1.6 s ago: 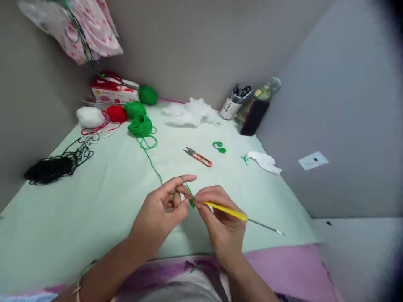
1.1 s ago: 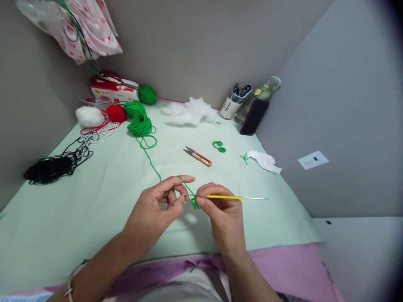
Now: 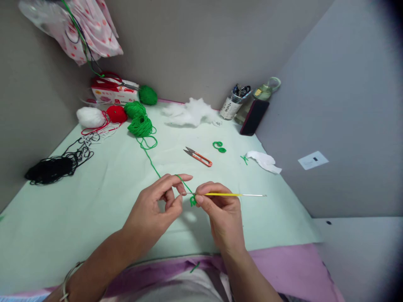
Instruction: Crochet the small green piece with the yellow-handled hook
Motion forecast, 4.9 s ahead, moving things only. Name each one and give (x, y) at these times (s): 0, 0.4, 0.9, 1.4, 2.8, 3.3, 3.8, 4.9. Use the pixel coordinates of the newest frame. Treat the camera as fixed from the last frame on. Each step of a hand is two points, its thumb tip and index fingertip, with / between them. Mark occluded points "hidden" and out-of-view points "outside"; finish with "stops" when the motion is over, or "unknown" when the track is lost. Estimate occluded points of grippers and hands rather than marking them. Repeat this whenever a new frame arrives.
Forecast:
yellow-handled crochet hook: (225, 195) (222, 198) (212, 191) (217, 194) (228, 214) (224, 206) (226, 192) (212, 232)
small green crochet piece: (193, 200) (190, 200) (193, 202) (194, 203) (195, 197) (193, 198) (192, 199) (190, 191)
left hand: (181, 198)/(192, 183) (188, 199)/(194, 182) (176, 192)/(187, 180) (189, 198)/(191, 181) (195, 194)/(195, 180) (193, 194)/(191, 179) (192, 193)/(193, 175) (196, 191)/(194, 176)
right hand: (193, 196)/(198, 196) (190, 199)/(194, 198) (192, 198)/(199, 197) (194, 202)/(201, 201) (195, 196)/(197, 201) (199, 197)/(191, 195) (210, 190)/(201, 190) (197, 204)/(186, 194)

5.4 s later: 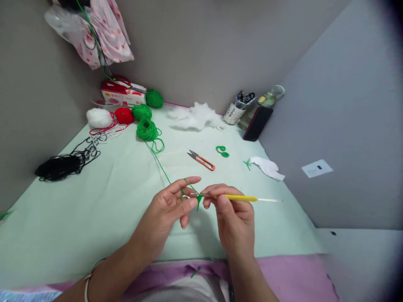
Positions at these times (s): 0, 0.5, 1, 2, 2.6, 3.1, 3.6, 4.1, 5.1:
yellow-handled crochet hook: (238, 198) (217, 243) (216, 238) (245, 215) (237, 193) (246, 204) (239, 212) (240, 197) (235, 219)
hollow coil of green yarn: (147, 130) (146, 131) (145, 134) (146, 136) (145, 136) (145, 136) (145, 136) (145, 136) (144, 139)
right hand: (218, 194)/(208, 195) (203, 212)/(191, 204) (201, 209)/(190, 201) (217, 202)/(206, 199) (225, 192)/(210, 198) (223, 199)/(209, 199) (213, 202)/(203, 197) (224, 195)/(210, 199) (211, 206)/(201, 200)

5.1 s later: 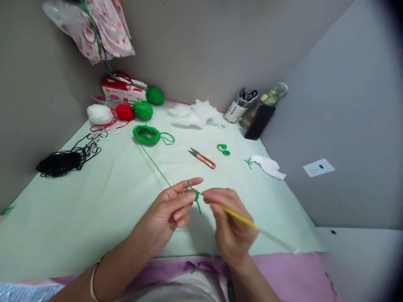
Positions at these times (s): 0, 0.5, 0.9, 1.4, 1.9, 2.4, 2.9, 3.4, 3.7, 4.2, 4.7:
yellow-handled crochet hook: (238, 216) (240, 192) (228, 233) (237, 201) (238, 196) (207, 239) (237, 208) (235, 202) (341, 227) (247, 194) (221, 251)
small green crochet piece: (196, 195) (198, 200) (197, 194) (197, 197) (198, 199) (198, 197) (198, 197) (199, 198) (309, 271) (202, 202) (188, 199)
left hand: (200, 191)/(203, 181) (201, 192)/(201, 182) (200, 191)/(201, 177) (201, 194)/(200, 178) (202, 193)/(201, 175) (202, 192)/(199, 177) (202, 194)/(202, 181) (201, 192)/(200, 179) (318, 289)/(314, 231) (203, 195)/(206, 186) (191, 193)/(190, 175)
right hand: (214, 203)/(203, 197) (226, 191)/(214, 195) (206, 205)/(194, 198) (214, 194)/(203, 193) (217, 191)/(206, 193) (197, 208)/(185, 202) (207, 199)/(197, 197) (215, 194)/(204, 194) (324, 235)/(305, 251) (230, 193)/(219, 200) (199, 215)/(184, 208)

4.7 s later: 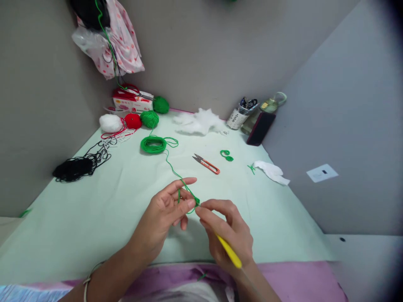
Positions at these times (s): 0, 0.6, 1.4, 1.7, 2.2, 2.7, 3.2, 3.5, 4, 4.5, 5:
yellow-handled crochet hook: (229, 251) (243, 213) (243, 213) (237, 241) (244, 214) (239, 204) (232, 200) (231, 197) (237, 199) (234, 216) (247, 204)
small green crochet piece: (196, 202) (188, 202) (191, 201) (195, 201) (195, 201) (195, 202) (197, 202) (198, 203) (201, 205) stops
left hand: (199, 196)/(197, 180) (193, 198)/(193, 195) (197, 200)/(191, 201) (198, 198)/(192, 200) (200, 198)/(196, 198) (200, 198)/(197, 198) (202, 200)/(197, 203) (205, 201)/(198, 180) (204, 201)/(202, 181) (208, 208)/(193, 173) (205, 197)/(199, 180)
right hand: (207, 218)/(194, 210) (218, 204)/(207, 204) (218, 206)/(206, 206) (209, 218)/(199, 211) (219, 203)/(208, 203) (219, 200)/(209, 201) (218, 196)/(209, 199) (219, 194)/(210, 196) (221, 195)/(213, 198) (207, 207)/(203, 204) (224, 203)/(217, 205)

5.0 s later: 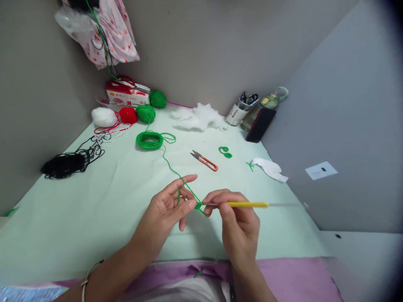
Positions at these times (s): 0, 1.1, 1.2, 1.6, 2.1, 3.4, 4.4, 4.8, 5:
yellow-handled crochet hook: (247, 204) (249, 234) (254, 214) (222, 245) (240, 202) (237, 229) (241, 197) (245, 201) (237, 248)
left hand: (202, 196)/(197, 178) (199, 200)/(192, 181) (198, 199)/(196, 182) (207, 199)/(202, 181) (203, 198)/(204, 187) (201, 195)/(201, 185) (206, 202)/(205, 188) (198, 196)/(199, 191) (201, 198)/(196, 183)
right hand: (222, 202)/(214, 204) (215, 215)/(208, 212) (224, 207)/(216, 210) (203, 213)/(195, 204) (217, 198)/(209, 200) (212, 209)/(201, 202) (223, 196)/(215, 201) (224, 199)/(212, 204) (208, 215)/(195, 208)

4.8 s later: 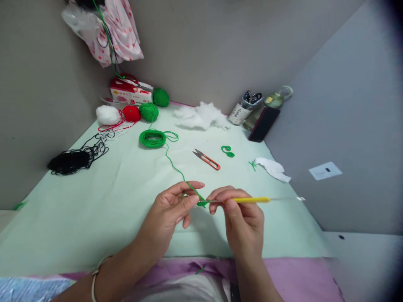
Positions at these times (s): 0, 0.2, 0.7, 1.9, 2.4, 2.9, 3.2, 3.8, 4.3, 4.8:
yellow-handled crochet hook: (249, 200) (242, 246) (252, 208) (246, 207) (216, 245) (245, 215) (243, 207) (244, 207) (250, 211) (259, 215)
small green crochet piece: (202, 203) (203, 198) (201, 200) (206, 202) (205, 202) (206, 203) (208, 203) (210, 202) (211, 204) (203, 199)
left hand: (202, 194)/(203, 189) (205, 196)/(200, 182) (205, 195)/(202, 181) (208, 196)/(209, 186) (207, 197)/(205, 182) (210, 200)/(205, 184) (215, 203)/(209, 183) (213, 197)/(210, 185) (215, 200)/(211, 185) (207, 193)/(203, 180)
right hand: (228, 197)/(217, 202) (211, 213)/(200, 206) (225, 200)/(215, 200) (220, 200)/(212, 200) (206, 214)/(195, 206) (214, 205)/(206, 202) (218, 201)/(212, 199) (221, 201)/(213, 199) (225, 203)/(216, 203) (233, 204)/(224, 202)

